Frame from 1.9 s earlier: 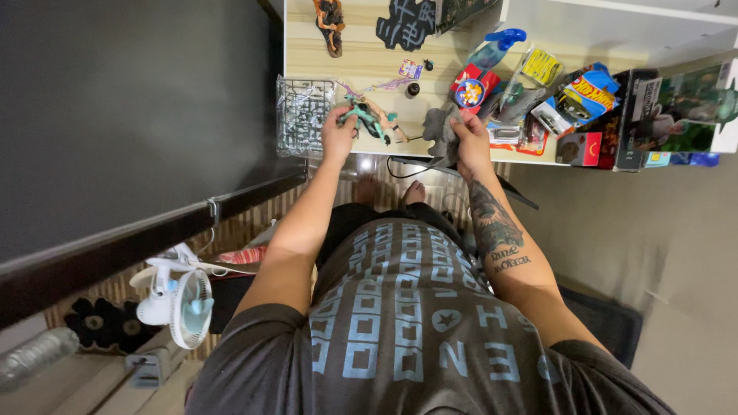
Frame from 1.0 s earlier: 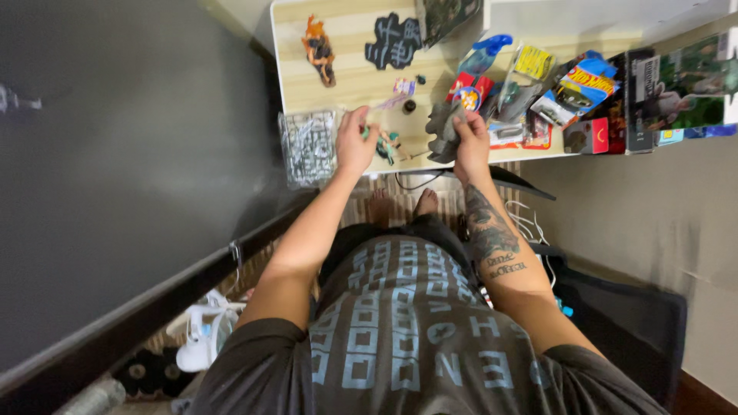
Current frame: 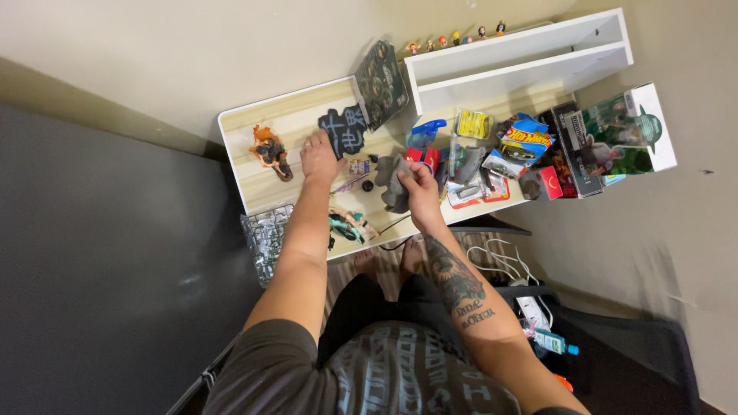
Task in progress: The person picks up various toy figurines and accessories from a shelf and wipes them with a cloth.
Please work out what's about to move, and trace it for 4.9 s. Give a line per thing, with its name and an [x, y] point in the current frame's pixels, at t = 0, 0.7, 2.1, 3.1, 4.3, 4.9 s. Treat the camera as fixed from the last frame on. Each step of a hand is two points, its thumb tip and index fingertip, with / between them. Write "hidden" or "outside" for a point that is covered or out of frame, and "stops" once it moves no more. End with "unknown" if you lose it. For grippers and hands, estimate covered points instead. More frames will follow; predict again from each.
gray cloth: [393, 181] [387, 181] [345, 205] [417, 221] [407, 210] [444, 183]
black figure base with kanji lettering: [344, 129] [316, 139] [347, 317] [326, 277] [353, 235] [430, 213]
left hand: [347, 161]/[319, 127] [328, 157]/[327, 149] [358, 233]/[355, 189] [324, 242]/[315, 220] [349, 208]/[320, 193] [410, 116]/[391, 108]
right hand: [402, 173]/[403, 164] [395, 175]/[396, 165] [358, 205]/[358, 177] [433, 203]/[423, 208] [416, 204]/[411, 196] [455, 177]/[449, 167]

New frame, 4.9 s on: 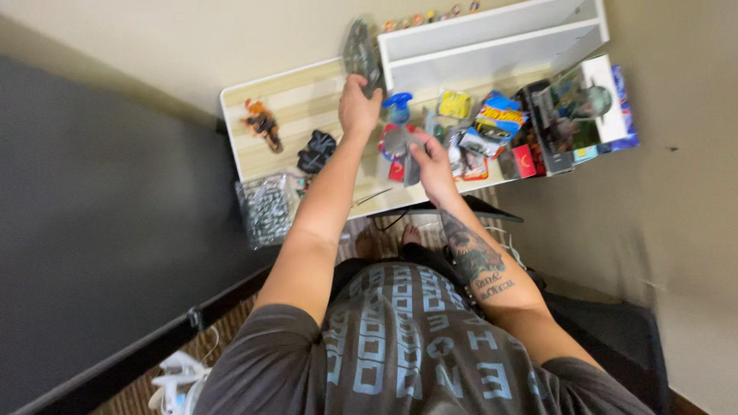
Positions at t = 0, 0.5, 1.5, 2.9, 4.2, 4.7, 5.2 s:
gray cloth: [404, 152] [412, 146] [250, 200] [310, 267] [293, 331] [316, 291] [322, 329]
green blister-packed toy figure: [362, 55] [330, 65] [251, 198] [250, 282] [280, 298] [230, 293] [264, 307]
left hand: [379, 91]/[362, 83] [316, 77]/[308, 77] [243, 220]/[247, 205] [222, 257]/[232, 248] [254, 292]/[251, 278] [209, 289]/[210, 274] [234, 274]/[254, 256]
right hand: [413, 146]/[409, 138] [420, 137]/[414, 131] [267, 236]/[241, 228] [310, 276]/[311, 256] [308, 356]/[289, 360] [333, 304]/[324, 293] [322, 304]/[314, 288]

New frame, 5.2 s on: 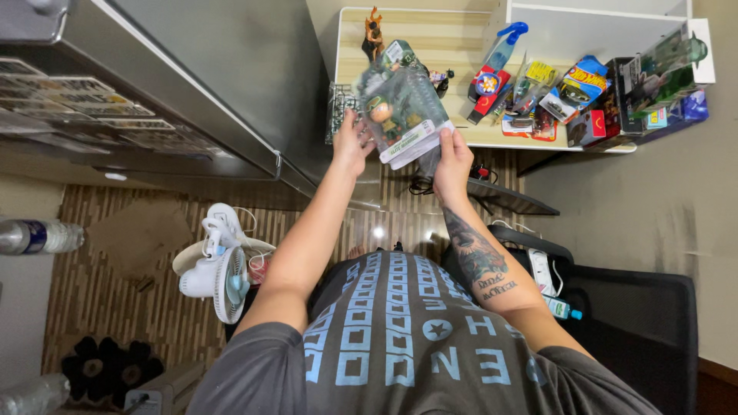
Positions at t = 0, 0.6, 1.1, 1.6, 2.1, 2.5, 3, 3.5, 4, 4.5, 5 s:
gray cloth: [429, 163] [389, 135] [414, 85] [412, 105] [360, 167] [397, 168] [398, 191] [413, 202] [463, 157] [499, 123] [502, 94]
green blister-packed toy figure: [402, 106] [389, 118] [401, 149] [359, 102] [350, 96] [372, 133] [395, 130] [403, 147] [405, 90] [419, 29] [442, 22]
left hand: [348, 111]/[360, 114] [359, 125]/[392, 122] [382, 152]/[407, 150] [339, 113]/[371, 96] [339, 100]/[358, 93] [369, 118]/[344, 100] [345, 132]/[342, 125] [364, 134]/[365, 138] [383, 86]/[384, 95] [418, 37]/[412, 29] [448, 21]/[440, 19]
right hand: [446, 127]/[437, 119] [375, 196]/[378, 166] [409, 127]/[408, 97] [407, 154]/[407, 133] [384, 189]/[372, 177] [385, 168]/[393, 147] [422, 165]/[412, 158] [435, 178]/[423, 173] [488, 137]/[475, 135] [525, 102]/[511, 99] [524, 76]/[513, 74]

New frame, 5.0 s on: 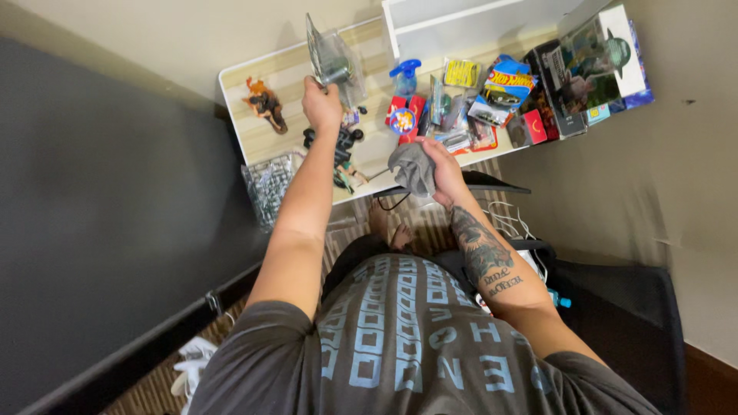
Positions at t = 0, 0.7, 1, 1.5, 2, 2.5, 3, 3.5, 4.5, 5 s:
gray cloth: [412, 168] [420, 161] [416, 171] [387, 203] [393, 213] [389, 212] [365, 199] [352, 164] [369, 198] [375, 202]
black figure base with kanji lettering: [343, 141] [343, 141] [343, 141] [343, 141] [331, 133] [331, 121] [335, 109] [336, 71] stops
green blister-packed toy figure: [332, 62] [371, 43] [377, 60] stops
figurine legs with teal robe: [343, 175] [343, 175] [343, 175] [325, 175] [323, 176] [320, 168] [315, 150] [303, 110] [306, 117] [306, 117]
figurine torso with sword: [359, 176] [359, 176] [359, 176] [359, 176] [354, 172] [355, 163] [352, 154] [349, 118] [354, 114] [354, 114]
bagged gray model kit parts: [270, 187] [270, 187] [270, 187] [270, 187] [270, 187] [270, 187] [270, 187] [270, 187] [271, 192] [224, 131]
left hand: [331, 85]/[320, 86] [376, 73]/[360, 62] [339, 116]/[330, 111] [340, 195]/[316, 191] [353, 192]/[328, 190] [355, 186]/[327, 176] [345, 159]/[324, 160] [340, 139]/[332, 126] [268, 223]/[263, 221] [228, 168]/[216, 168]
right hand: [427, 143]/[417, 140] [438, 138]/[427, 134] [431, 148]/[420, 145] [391, 178]/[384, 179] [398, 190]/[390, 190] [393, 189]/[386, 190] [365, 176]/[362, 174] [351, 145]/[358, 132] [374, 190]/[373, 182] [379, 192]/[379, 185]

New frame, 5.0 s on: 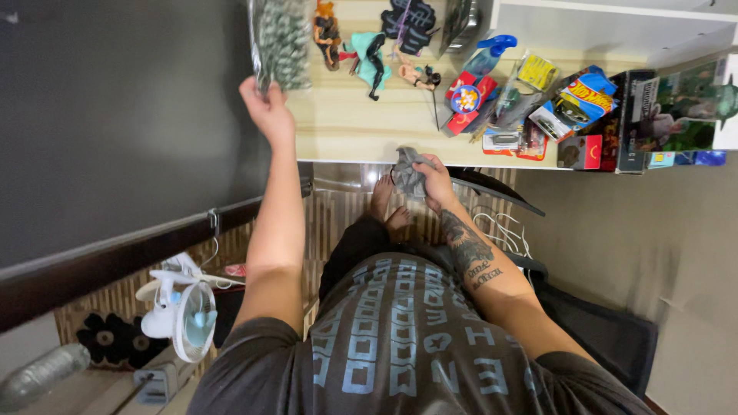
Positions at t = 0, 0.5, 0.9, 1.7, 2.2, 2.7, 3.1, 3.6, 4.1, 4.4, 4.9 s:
gray cloth: [408, 173] [429, 160] [436, 176] [423, 138] [412, 141] [426, 123] [420, 120] [412, 114] [376, 124] [368, 120] [355, 103]
bagged gray model kit parts: [280, 41] [388, 14] [410, 21] stops
left hand: [273, 84]/[259, 79] [375, 33]/[367, 32] [392, 102]/[391, 88] [371, 155]/[372, 147] [362, 152]/[364, 146] [344, 138]/[345, 132] [389, 103]/[384, 90] [319, 97]/[323, 91] [275, 118]/[281, 109] [277, 123]/[281, 114] [263, 118]/[278, 106]
right hand: [416, 165]/[418, 158] [436, 153]/[439, 147] [442, 169]/[445, 163] [417, 161]/[420, 140] [390, 159]/[406, 140] [402, 120]/[423, 104] [399, 128]/[410, 106] [377, 103]/[392, 78] [354, 127]/[354, 106] [342, 105]/[352, 82] [325, 105]/[328, 81]

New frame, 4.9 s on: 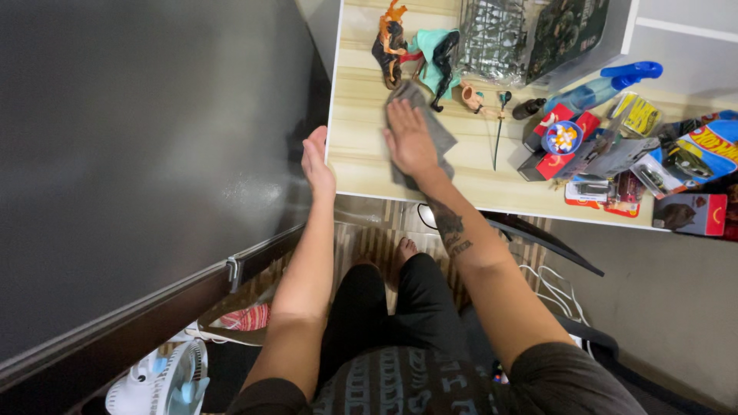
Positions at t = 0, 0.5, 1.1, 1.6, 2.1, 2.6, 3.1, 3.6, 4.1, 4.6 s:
gray cloth: [422, 133] [386, 120] [338, 190] [434, 183] [383, 131] [334, 217] [425, 268] [493, 293] [548, 246] [593, 232]
left hand: [304, 141]/[320, 128] [286, 151]/[312, 137] [301, 200]/[314, 184] [298, 217]/[318, 206] [291, 205]/[313, 196] [291, 210]/[312, 208] [398, 242]/[401, 226] [498, 281]/[495, 260] [548, 229]/[543, 211] [576, 231]/[555, 182]
right hand: [384, 131]/[391, 104] [358, 123]/[362, 97] [326, 199]/[322, 193] [446, 180]/[440, 170] [379, 153]/[373, 128] [351, 231]/[335, 214] [438, 268]/[435, 250] [511, 283]/[519, 267] [568, 283]/[580, 254] [643, 234]/[636, 233]

